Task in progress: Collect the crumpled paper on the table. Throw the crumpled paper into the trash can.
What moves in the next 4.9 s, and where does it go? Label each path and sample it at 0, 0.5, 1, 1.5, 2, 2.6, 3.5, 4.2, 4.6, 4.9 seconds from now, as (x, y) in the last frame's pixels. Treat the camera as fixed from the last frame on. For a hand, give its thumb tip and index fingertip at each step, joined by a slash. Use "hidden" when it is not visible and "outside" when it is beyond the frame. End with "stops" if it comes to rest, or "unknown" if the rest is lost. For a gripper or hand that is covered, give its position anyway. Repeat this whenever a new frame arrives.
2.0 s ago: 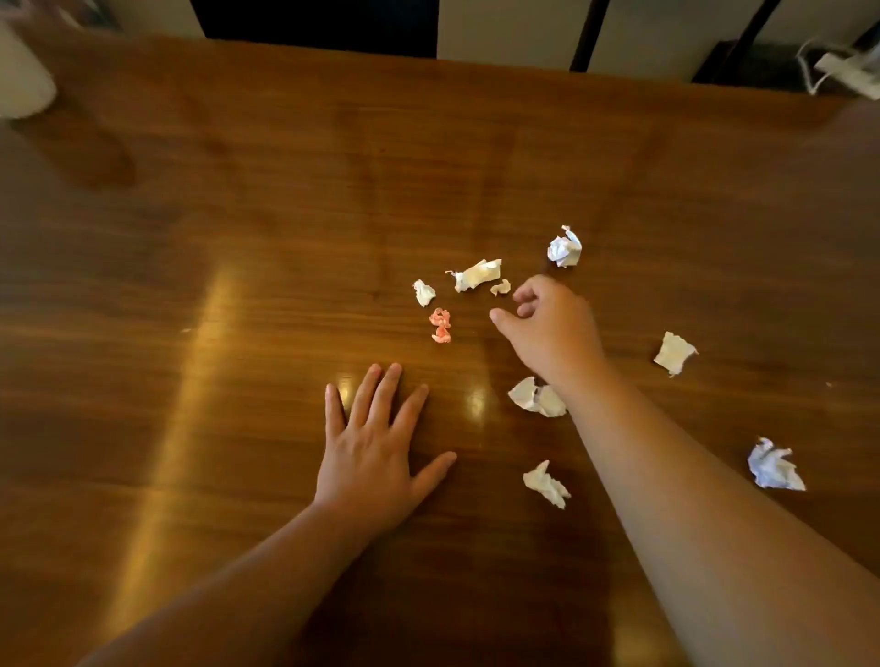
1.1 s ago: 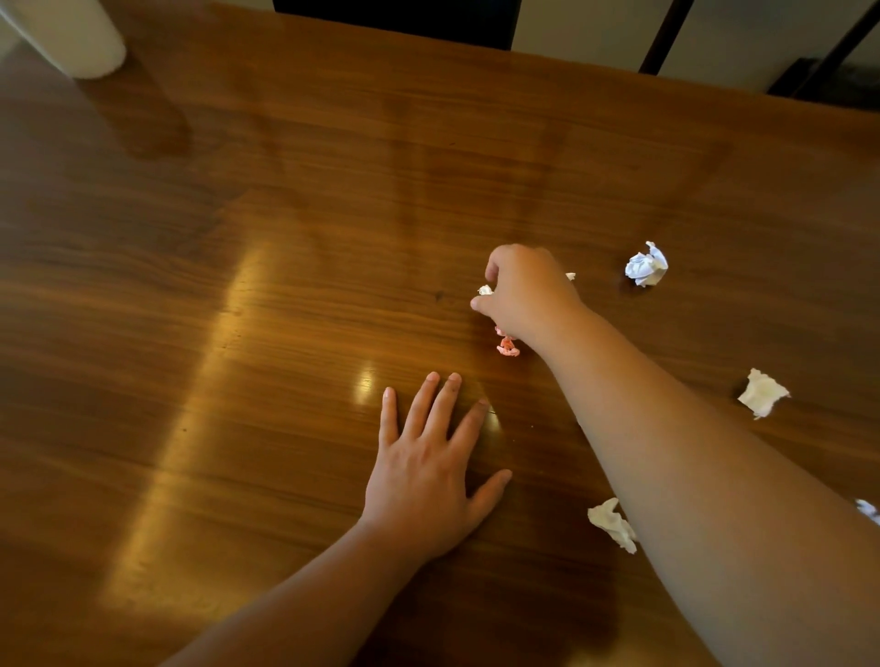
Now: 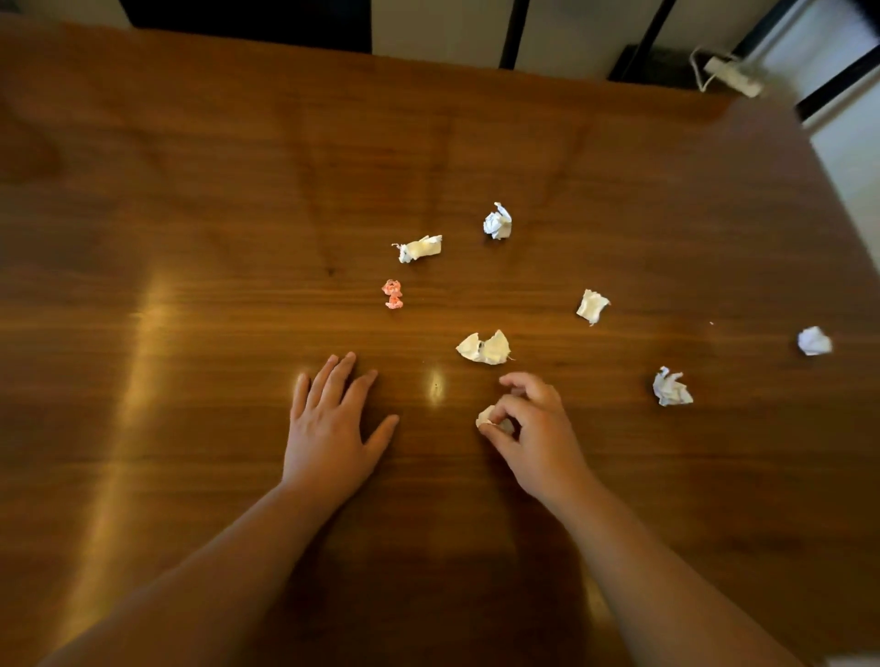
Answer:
cream crumpled paper: (490, 418) (523, 450) (623, 532) (654, 597) (675, 638) outside outside hidden hidden hidden
long cream crumpled paper: (419, 248) (419, 248) (419, 248) (452, 255) hidden hidden hidden hidden hidden hidden
squarish cream crumpled paper: (593, 305) (593, 305) (593, 305) (593, 305) (593, 305) (574, 388) outside hidden hidden hidden
left hand: (395, 413)/(374, 368) (408, 454)/(399, 417) (465, 302)/(451, 283) (445, 253)/(446, 252) (619, 323)/(590, 282) (593, 366)/(597, 384) outside unknown
right hand: (481, 426)/(485, 425) (529, 433)/(519, 427) (626, 471)/(613, 486) (657, 527)/(650, 553) (676, 560)/(670, 593) (668, 577)/(639, 573) outside unknown

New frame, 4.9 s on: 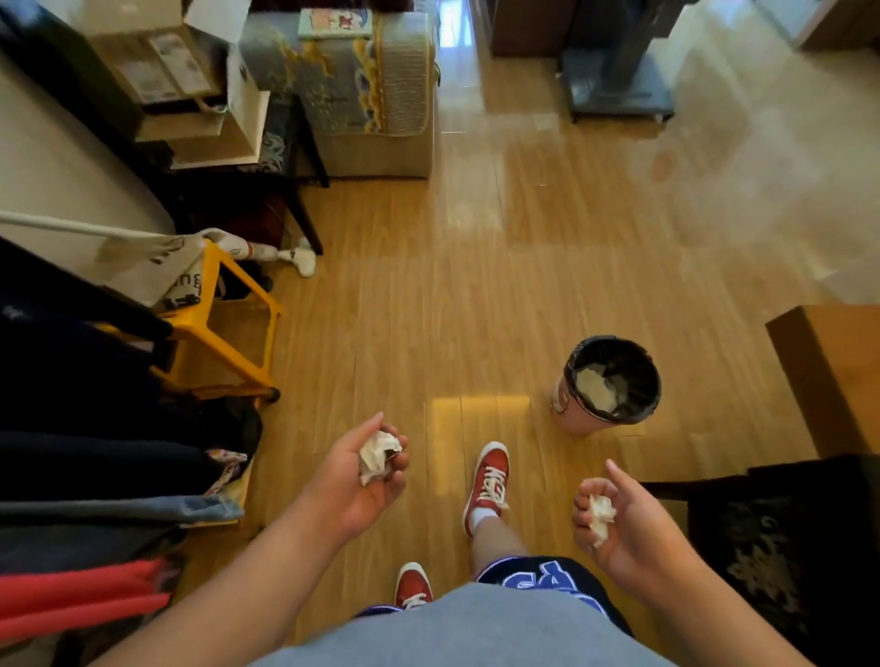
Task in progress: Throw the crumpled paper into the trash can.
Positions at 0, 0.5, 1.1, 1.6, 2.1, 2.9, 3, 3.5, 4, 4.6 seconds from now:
cream crumpled paper: (601, 517) (579, 287) (546, 136) (650, 151) (719, 67) (828, 114) (851, 127) outside outside outside
squarish cream crumpled paper: (377, 455) (404, 288) (412, 129) (564, 67) (617, 30) (845, 35) outside outside outside outside
left hand: (389, 418)/(395, 435) (411, 258)/(417, 265) (422, 108)/(424, 114) (582, 52)/(580, 57) (632, 19)/(636, 19) (868, 31)/(873, 24) outside outside outside outside
right hand: (598, 461)/(577, 492) (574, 256)/(565, 271) (551, 118)/(537, 121) (666, 140)/(646, 142) (731, 59)/(719, 52) (852, 121)/(833, 109) (875, 137)/(859, 121) outside outside outside

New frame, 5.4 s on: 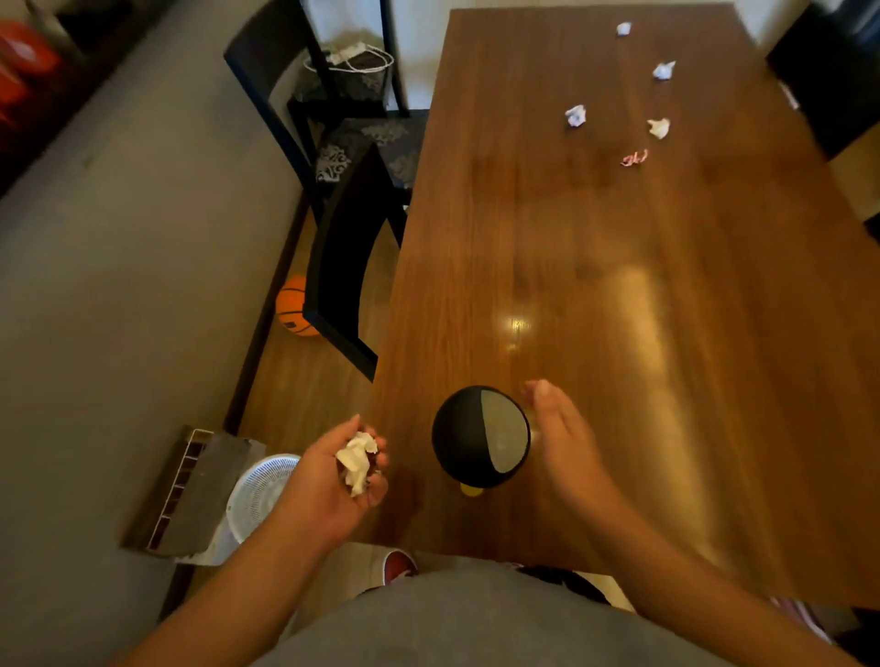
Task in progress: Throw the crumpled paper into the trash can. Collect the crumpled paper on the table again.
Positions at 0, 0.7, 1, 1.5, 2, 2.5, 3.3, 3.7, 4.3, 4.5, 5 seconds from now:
squarish cream crumpled paper: (356, 461) (536, 387) hidden hidden hidden hidden hidden hidden hidden hidden hidden
left hand: (366, 418)/(376, 434) (565, 390)/(551, 385) (530, 442)/(519, 401) (493, 557)/(482, 553) (413, 630)/(394, 624) outside outside outside outside outside outside
right hand: (543, 384)/(512, 394) (582, 489)/(593, 452) (588, 489)/(593, 456) (570, 536)/(583, 519) outside outside outside outside outside outside outside

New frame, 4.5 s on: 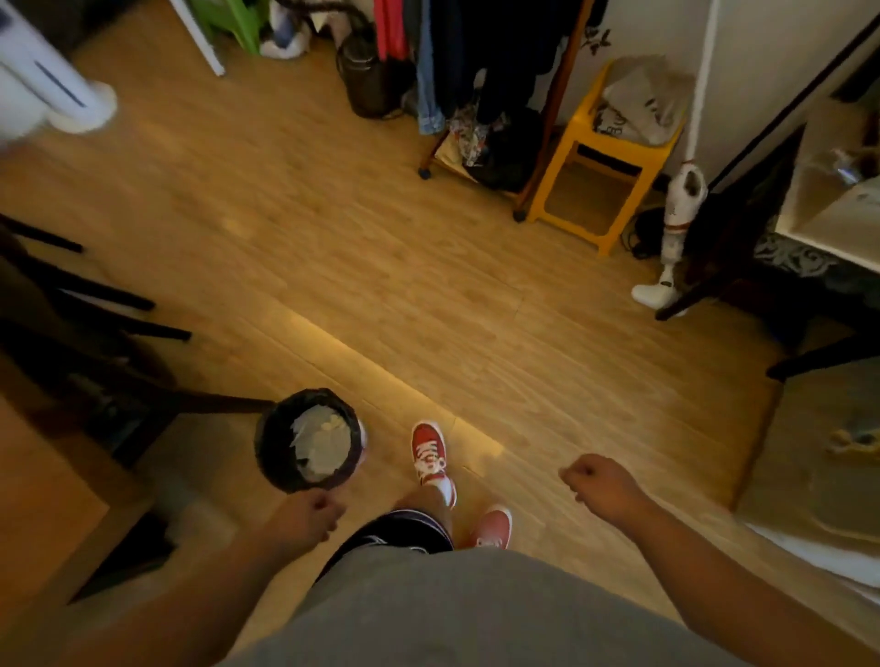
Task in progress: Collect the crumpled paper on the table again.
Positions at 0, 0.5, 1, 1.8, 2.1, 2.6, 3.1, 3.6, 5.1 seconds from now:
left hand: (341, 505)/(334, 521) (301, 373)/(303, 386) (321, 208)/(321, 225) (211, 232)/(213, 237) (141, 136)/(147, 146) (94, 88)/(100, 94) (27, 129)/(34, 133) outside outside
right hand: (558, 468)/(567, 486) (495, 299)/(508, 312) (496, 208)/(506, 207) (263, 84)/(271, 84) (276, 58)/(281, 52) (189, 8)/(197, 5) (27, 13)/(34, 11) outside outside

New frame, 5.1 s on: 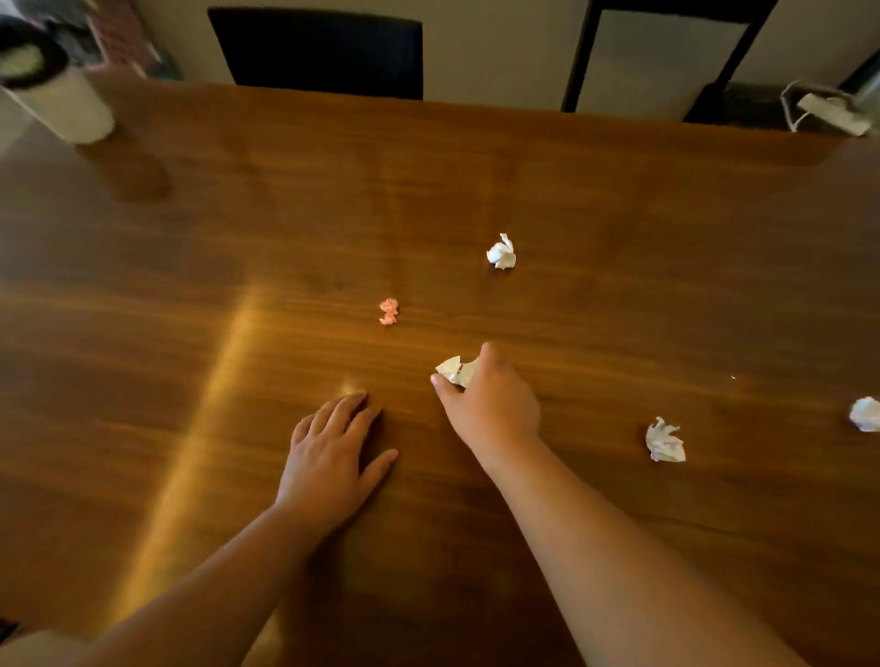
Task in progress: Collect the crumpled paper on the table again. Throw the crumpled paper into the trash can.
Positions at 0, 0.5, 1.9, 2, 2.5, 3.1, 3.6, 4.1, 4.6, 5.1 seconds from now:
torn two-lobed cream paper: (458, 370) (386, 318) (544, 448) (583, 470) (772, 553) (859, 601) outside outside outside outside
white crumpled paper ball: (664, 441) (664, 441) (664, 441) (664, 441) (664, 441) (664, 470) outside outside hidden hidden
left hand: (395, 447)/(378, 406) (381, 449)/(373, 416) (376, 453)/(369, 417) (381, 456)/(371, 420) (621, 497)/(607, 464) (695, 461)/(671, 454) (574, 647)/outside outside unknown
right hand: (438, 372)/(484, 347) (378, 318)/(392, 277) (549, 412)/(532, 440) (587, 432)/(569, 456) (796, 512)/(762, 535) (869, 556)/(861, 582) outside outside outside outside

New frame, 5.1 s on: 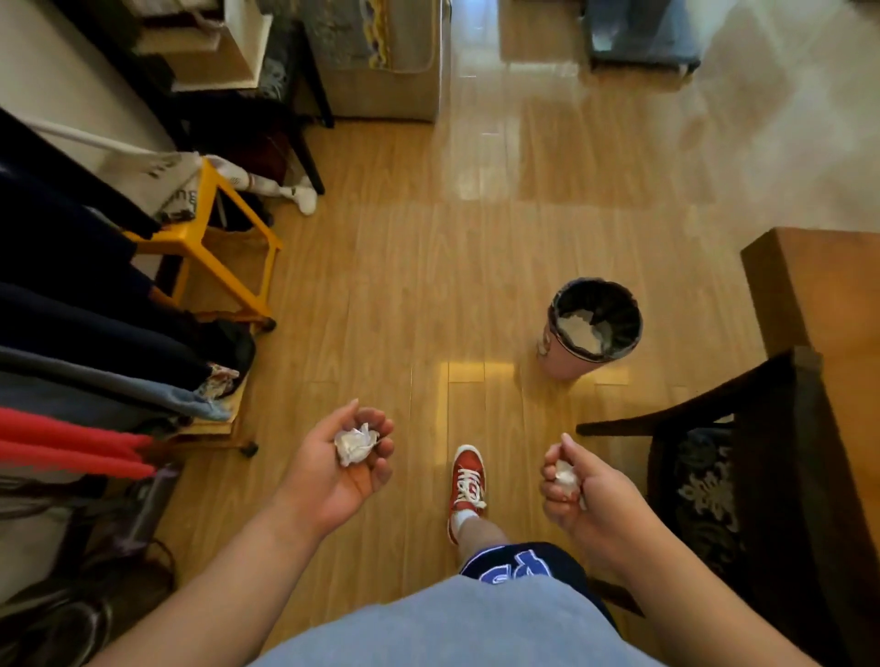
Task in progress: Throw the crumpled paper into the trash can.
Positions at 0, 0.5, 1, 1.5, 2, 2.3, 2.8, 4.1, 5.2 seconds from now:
torn two-lobed cream paper: (567, 479) (500, 233) (508, 127) (619, 121) (691, 18) (743, 6) (829, 75) outside outside
white crumpled paper ball: (355, 444) (314, 287) (355, 107) (517, 9) outside outside outside outside outside
left hand: (364, 405)/(380, 418) (316, 254)/(334, 262) (364, 82)/(373, 93) outside outside outside outside outside outside
right hand: (557, 437)/(543, 459) (490, 210)/(486, 221) (507, 112)/(499, 114) (622, 111)/(615, 109) (696, 9)/(690, 4) (751, 0)/outside (844, 77)/(831, 68) outside outside

